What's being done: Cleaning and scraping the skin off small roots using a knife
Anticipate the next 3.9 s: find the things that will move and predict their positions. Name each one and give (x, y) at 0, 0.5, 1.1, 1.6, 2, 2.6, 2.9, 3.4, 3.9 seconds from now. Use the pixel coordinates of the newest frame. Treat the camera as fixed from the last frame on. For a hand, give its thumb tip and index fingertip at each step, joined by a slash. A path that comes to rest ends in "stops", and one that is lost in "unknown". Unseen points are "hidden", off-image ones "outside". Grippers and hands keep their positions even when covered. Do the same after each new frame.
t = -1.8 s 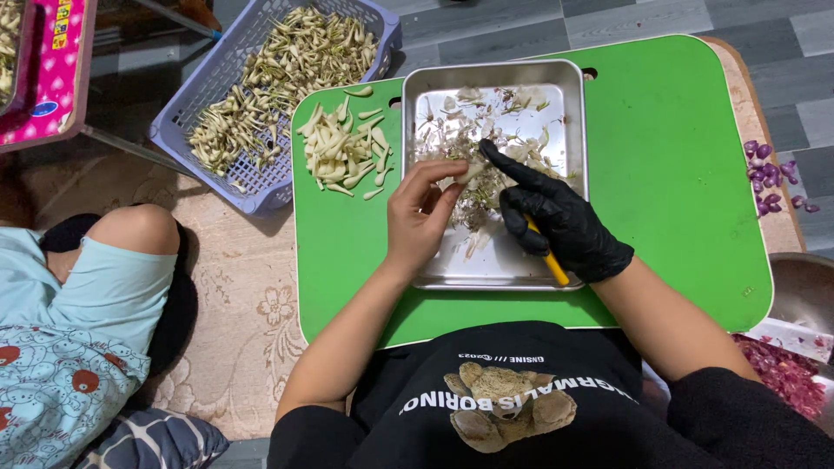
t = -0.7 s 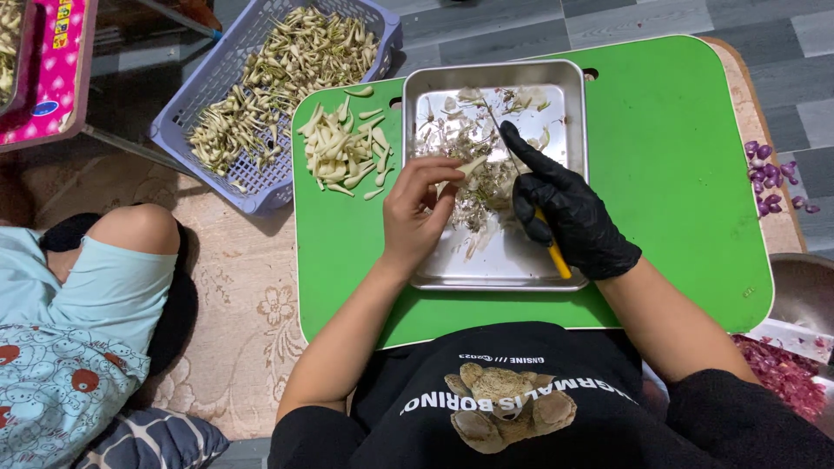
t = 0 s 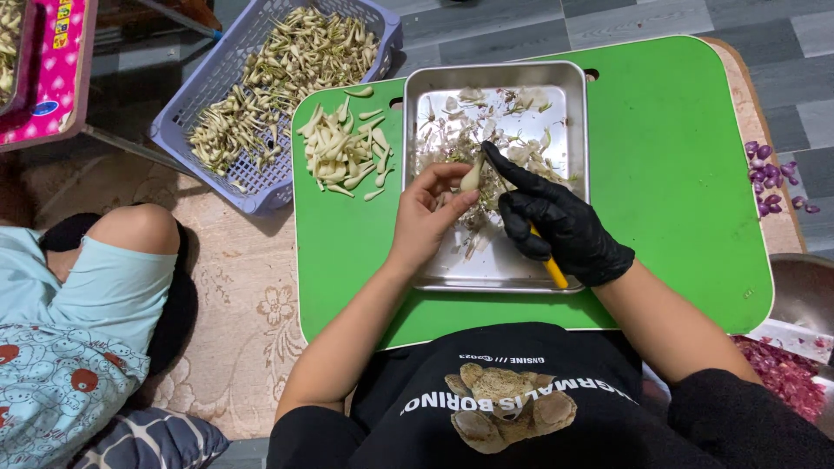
yellow-handled knife: (524, 216) (509, 213) (506, 212) (522, 213) (505, 212) (506, 214) (509, 217) (506, 215) (523, 210)
left hand: (480, 193)/(468, 164) (480, 198)/(465, 175) (484, 199)/(466, 175) (480, 192)/(473, 170) (481, 200)/(467, 174) (469, 190)/(470, 165) (474, 194)/(470, 172) (471, 190)/(476, 171) (461, 189)/(453, 169)
right hand: (512, 194)/(493, 162) (506, 203)/(494, 172) (499, 206)/(491, 168) (511, 196)/(491, 160) (500, 210)/(487, 180) (500, 206)/(485, 172) (504, 206)/(487, 176) (504, 212)/(495, 174) (513, 198)/(494, 155)

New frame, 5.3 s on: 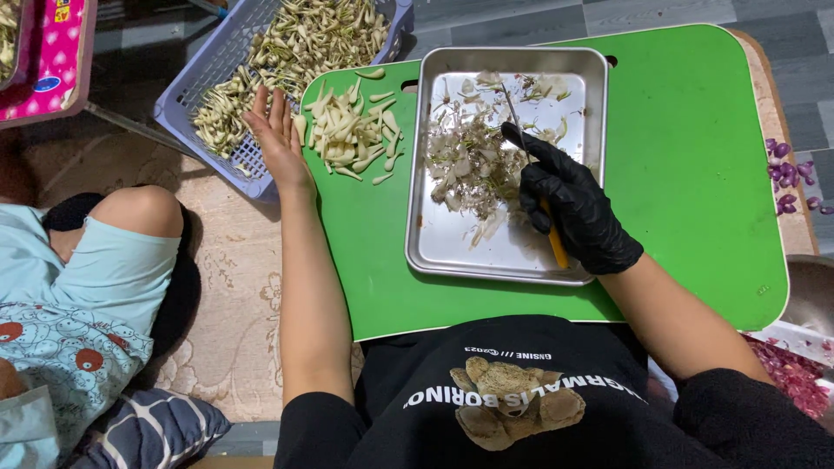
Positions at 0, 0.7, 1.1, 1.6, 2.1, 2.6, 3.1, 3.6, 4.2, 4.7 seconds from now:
yellow-handled knife: (536, 182) (538, 182) (549, 174) (547, 176) (506, 206) (529, 204) (512, 208) (512, 206) (532, 213) (547, 193)
small thin root: hidden hidden hidden hidden (447, 148) (482, 164) (464, 158) (467, 168) (490, 175) hidden
left hand: (243, 119)/(258, 86) (255, 116)/(269, 90) (437, 162)/(432, 158) (469, 200)/(464, 188) (464, 161)/(461, 160) (483, 173)/(479, 164) (468, 168)/(470, 154) (473, 177)/(472, 167) (492, 187)/(492, 173) (474, 163)/(463, 134)
right hand: (526, 168)/(513, 142) (529, 167)/(515, 138) (541, 152)/(526, 121) (538, 160)/(526, 125) (508, 214)/(494, 158) (517, 190)/(495, 158) (509, 207)/(497, 160) (507, 212)/(498, 163) (512, 200)/(498, 169) (540, 173)/(520, 131)

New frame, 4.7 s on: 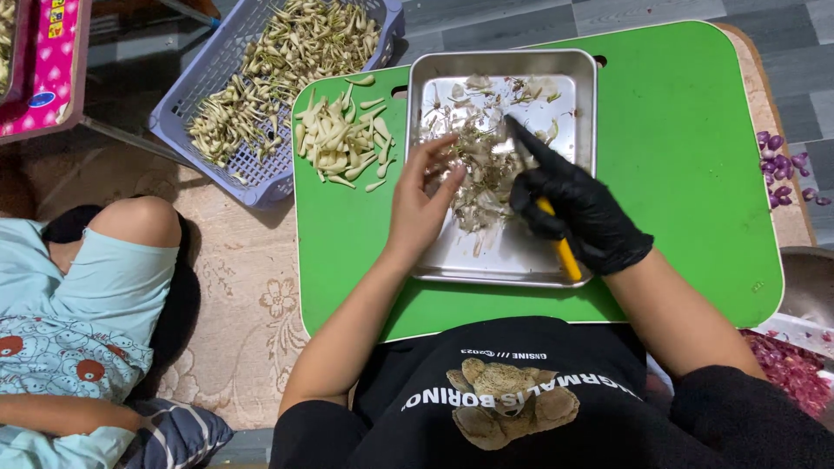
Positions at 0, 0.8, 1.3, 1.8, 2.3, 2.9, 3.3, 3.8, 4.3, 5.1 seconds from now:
yellow-handled knife: (540, 195) (593, 137) (547, 169) (536, 177) (528, 211) (525, 218) (508, 213) (507, 210) (507, 210) (522, 207)
small slender root: hidden hidden hidden hidden (451, 158) (459, 167) (466, 162) (465, 168) (460, 171) (454, 169)
left hand: (467, 168)/(455, 139) (480, 184)/(465, 172) (483, 191)/(479, 174) (472, 174)/(470, 173) (430, 155)/(435, 174) (465, 170)/(463, 149) (467, 172)/(470, 161) (468, 179)/(471, 177) (469, 182)/(468, 181) (464, 172)/(457, 166)
right hand: (532, 176)/(512, 135) (593, 121)/(561, 81) (540, 160)/(526, 129) (531, 170)/(511, 137) (517, 190)/(493, 156) (506, 198)/(483, 167) (499, 213)/(484, 169) (498, 213)/(484, 158) (499, 212)/(485, 163) (507, 199)/(490, 151)

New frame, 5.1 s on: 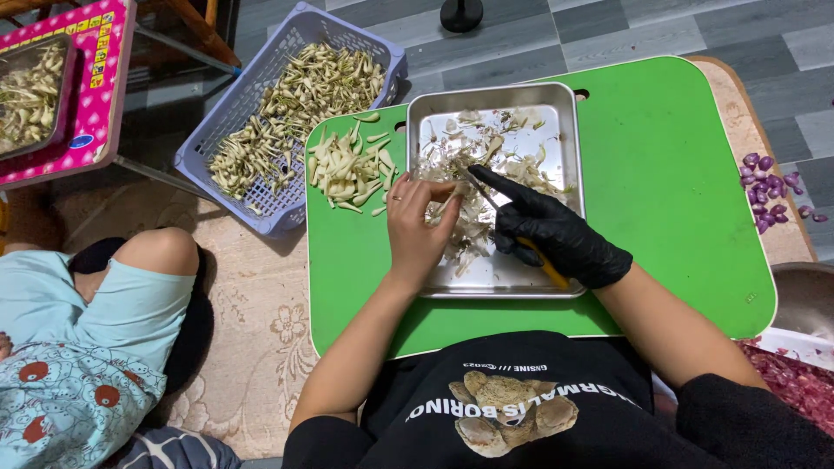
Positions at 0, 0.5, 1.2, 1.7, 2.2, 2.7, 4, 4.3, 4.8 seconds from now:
yellow-handled knife: (515, 228) (502, 226) (521, 238) (516, 243) (501, 233) (561, 189) (567, 171) (554, 195) (514, 209)
small slender root: (452, 195) (457, 198) (474, 204) (469, 198) (471, 196) hidden hidden hidden hidden
left hand: (461, 198)/(454, 193) (462, 210)/(451, 210) (478, 214)/(469, 213) (472, 209)/(468, 198) (470, 211)/(468, 199) (448, 181)/(460, 185) (524, 186)/(528, 181) (500, 189)/(497, 175) (457, 183)/(457, 175)
right hand: (501, 221)/(484, 179) (496, 229)/(480, 193) (502, 221)/(484, 199) (498, 229)/(476, 192) (495, 235)/(483, 194) (553, 156)/(546, 122) (558, 152)/(548, 124) (541, 173)/(527, 147) (506, 213)/(489, 181)

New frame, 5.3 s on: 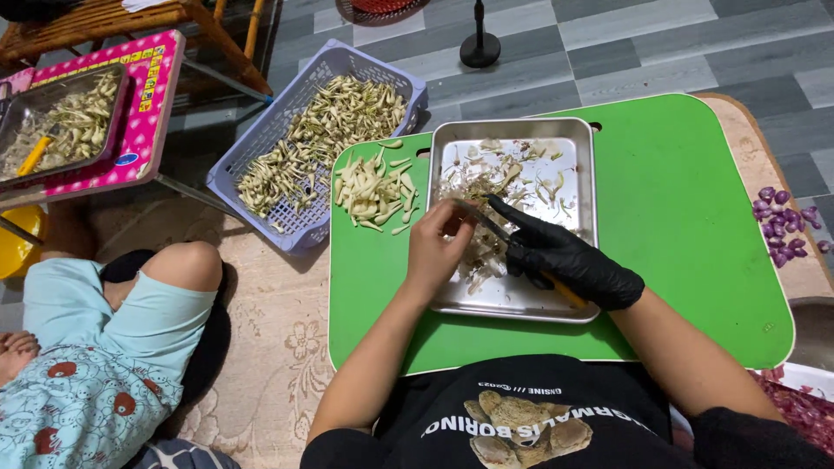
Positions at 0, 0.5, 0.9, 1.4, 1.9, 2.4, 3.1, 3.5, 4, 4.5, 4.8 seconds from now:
yellow-handled knife: (517, 249) (518, 245) (520, 243) (520, 248) (520, 243) (537, 255) (513, 255) (513, 253) (514, 253) (531, 261) (526, 262)
small pale root: (465, 215) (479, 221) (491, 226) (474, 217) (484, 224) (468, 208) (470, 224) (475, 229) (488, 230) (486, 224) (478, 217)
left hand: (474, 219)/(474, 212) (485, 231)/(483, 225) (495, 232)/(492, 224) (472, 226)/(471, 200) (486, 233)/(482, 209) (462, 217)/(468, 202) (473, 223)/(465, 218) (481, 233)/(467, 226) (488, 233)/(478, 228) (486, 230)/(476, 202) (474, 224)/(475, 213)
right hand: (513, 255)/(497, 210) (511, 249)/(496, 213) (508, 241)/(499, 214) (514, 253)/(504, 202) (521, 247)/(506, 215) (524, 237)/(504, 206) (507, 257)/(488, 216) (506, 258)/(491, 220) (506, 251)/(495, 228) stops

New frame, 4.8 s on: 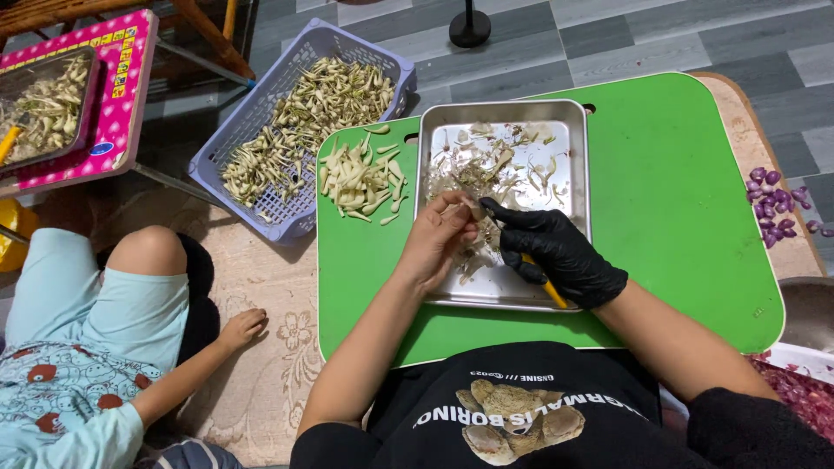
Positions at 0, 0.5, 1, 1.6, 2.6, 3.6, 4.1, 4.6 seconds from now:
yellow-handled knife: (519, 249) (521, 255) (506, 241) (505, 239) (521, 250) (519, 250) (506, 244) (505, 240)

